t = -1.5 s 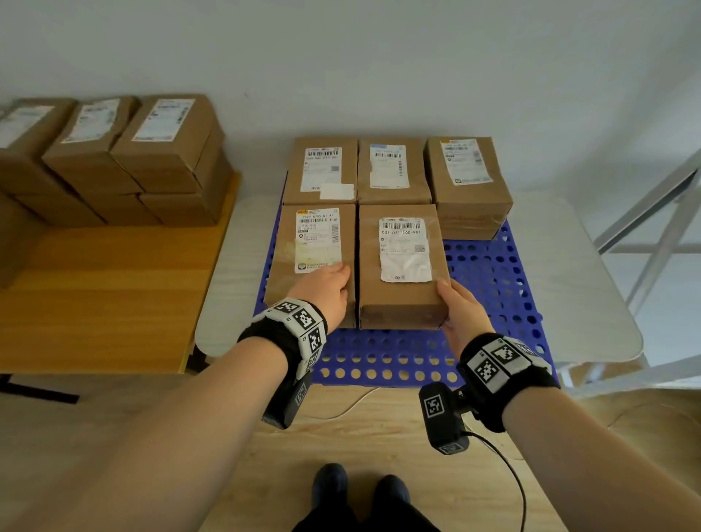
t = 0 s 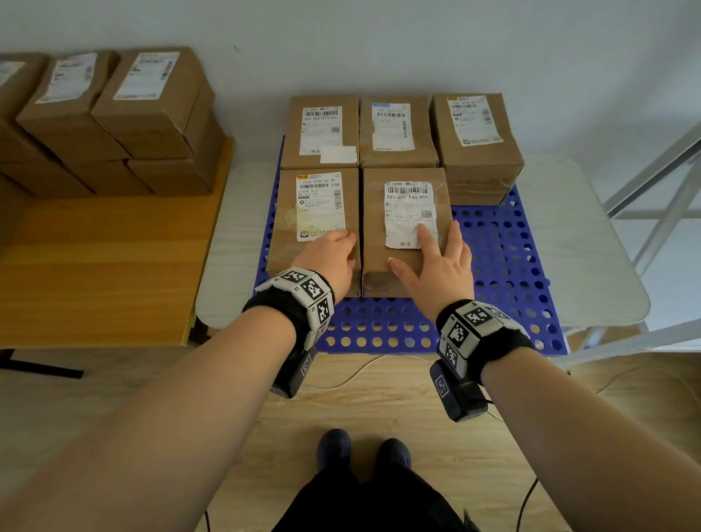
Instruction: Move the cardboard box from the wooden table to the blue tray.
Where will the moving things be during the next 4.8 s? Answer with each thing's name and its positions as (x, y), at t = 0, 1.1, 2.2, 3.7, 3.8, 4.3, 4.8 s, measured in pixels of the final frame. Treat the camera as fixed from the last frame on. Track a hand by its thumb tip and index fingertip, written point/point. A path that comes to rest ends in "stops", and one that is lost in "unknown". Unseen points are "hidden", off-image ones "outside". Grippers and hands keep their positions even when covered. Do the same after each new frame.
cardboard box with white barcode label: hidden outside outside outside outside (92, 212) (551, 233)
left hand: (352, 256)/(353, 226) outside outside outside outside (16, 204)/(65, 168) (463, 211)/(452, 203)
right hand: (392, 257)/(423, 223) outside outside outside outside (140, 226)/(180, 200) (609, 252)/(601, 236)

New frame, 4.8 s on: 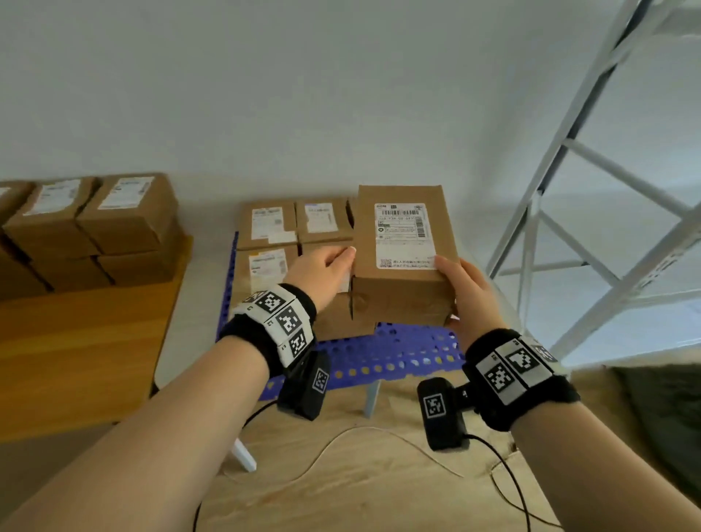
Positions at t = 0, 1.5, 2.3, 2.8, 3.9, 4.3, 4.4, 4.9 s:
cardboard box with white barcode label: (403, 252) (396, 284) (397, 282) (398, 280) (401, 262) stops
left hand: (354, 245)/(352, 247) (363, 278)/(359, 263) (365, 281)/(359, 263) (365, 282)/(360, 263) (257, 274)/(261, 259) outside/(1, 300) outside outside
right hand: (433, 259)/(436, 256) (429, 288)/(425, 282) (427, 282)/(439, 270) (400, 290)/(412, 265) (317, 266)/(301, 264) (97, 313)/(76, 314) (53, 312)/(31, 315) outside

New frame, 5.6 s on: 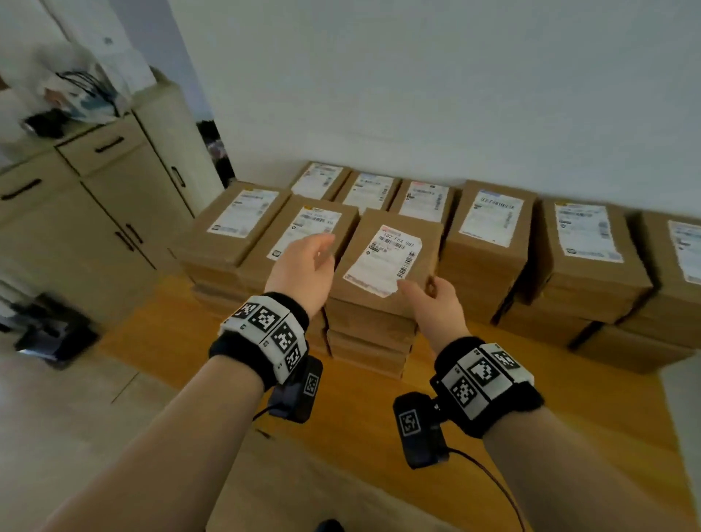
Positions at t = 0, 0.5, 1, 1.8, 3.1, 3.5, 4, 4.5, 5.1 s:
cardboard box with tilted red-logo label: (383, 272) (389, 273) (403, 266) outside outside outside outside outside outside
left hand: (329, 252)/(333, 230) (354, 270)/(347, 249) (361, 268)/(352, 240) outside unknown
right hand: (399, 279)/(424, 277) (391, 284)/(430, 285) (421, 288)/(448, 283) outside unknown

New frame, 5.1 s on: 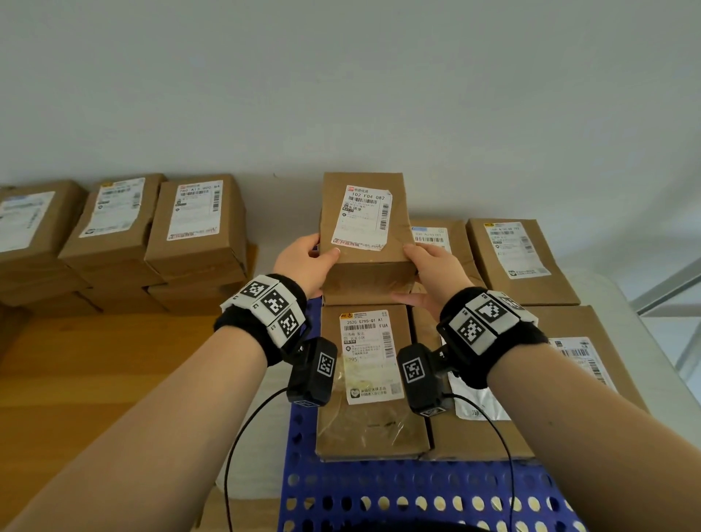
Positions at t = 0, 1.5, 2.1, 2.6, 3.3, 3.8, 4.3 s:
left hand: (338, 246)/(334, 234) (211, 351)/(193, 307) outside outside outside outside outside
right hand: (399, 251)/(398, 248) (296, 358)/(316, 309) outside outside outside outside outside

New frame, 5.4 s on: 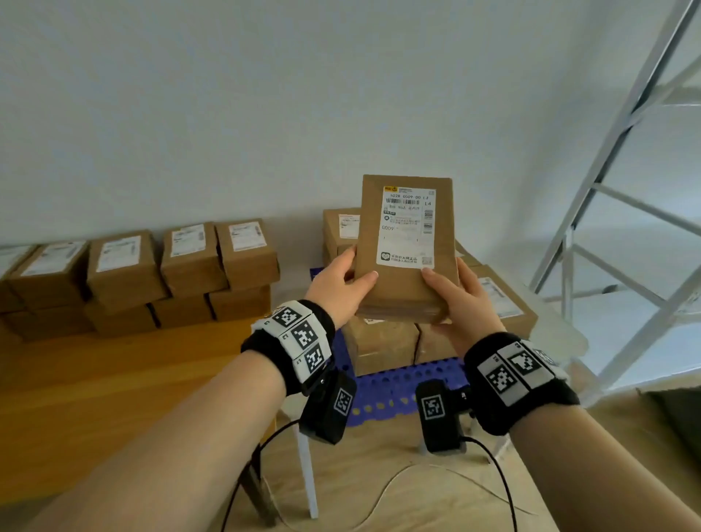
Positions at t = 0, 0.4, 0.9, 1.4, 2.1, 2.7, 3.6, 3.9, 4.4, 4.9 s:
cardboard box with yellow-logo label: (406, 243) (428, 198) (413, 224) (406, 232) (408, 231) stops
left hand: (376, 267)/(365, 239) (397, 197)/(394, 206) (382, 229)/(372, 218) (380, 235)/(373, 236) (379, 235)/(372, 235) (380, 235)/(373, 235) (380, 235)/(374, 234) (381, 234)/(374, 235) (388, 218)/(384, 218) (349, 225)/(346, 220)
right hand: (420, 273)/(437, 252) (447, 210)/(452, 211) (429, 220)/(432, 228) (421, 229)/(427, 237) (422, 227)/(425, 234) (407, 251)/(408, 228) (406, 251)/(408, 230) (407, 248)/(409, 229) (416, 216)/(412, 209) (378, 220)/(369, 219)

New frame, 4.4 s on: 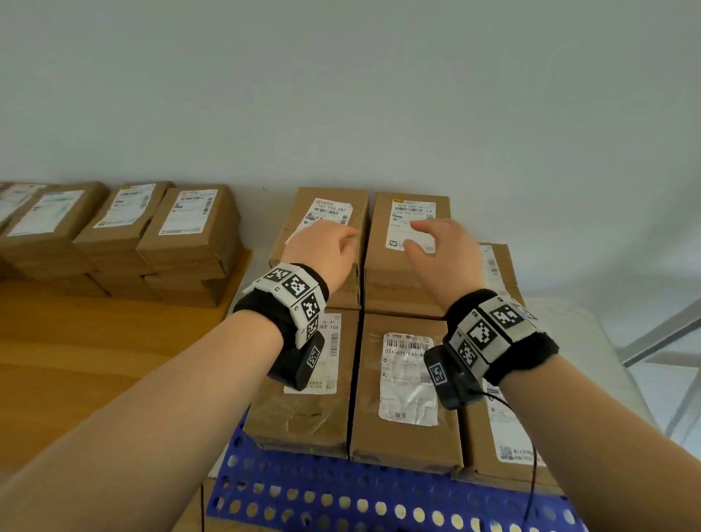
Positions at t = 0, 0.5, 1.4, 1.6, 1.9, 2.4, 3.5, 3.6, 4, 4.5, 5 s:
cardboard box with yellow-logo D106 label: hidden outside outside outside outside outside outside outside outside (96, 258) (468, 275)
left hand: (352, 232)/(358, 225) (228, 257)/(241, 239) outside outside outside outside outside outside outside (19, 335)/(54, 293) (400, 340)/(403, 287)
right hand: (408, 236)/(411, 218) (291, 252)/(278, 246) outside outside outside outside outside outside outside/(4, 257) (61, 339)/(123, 303) (493, 366)/(515, 322)

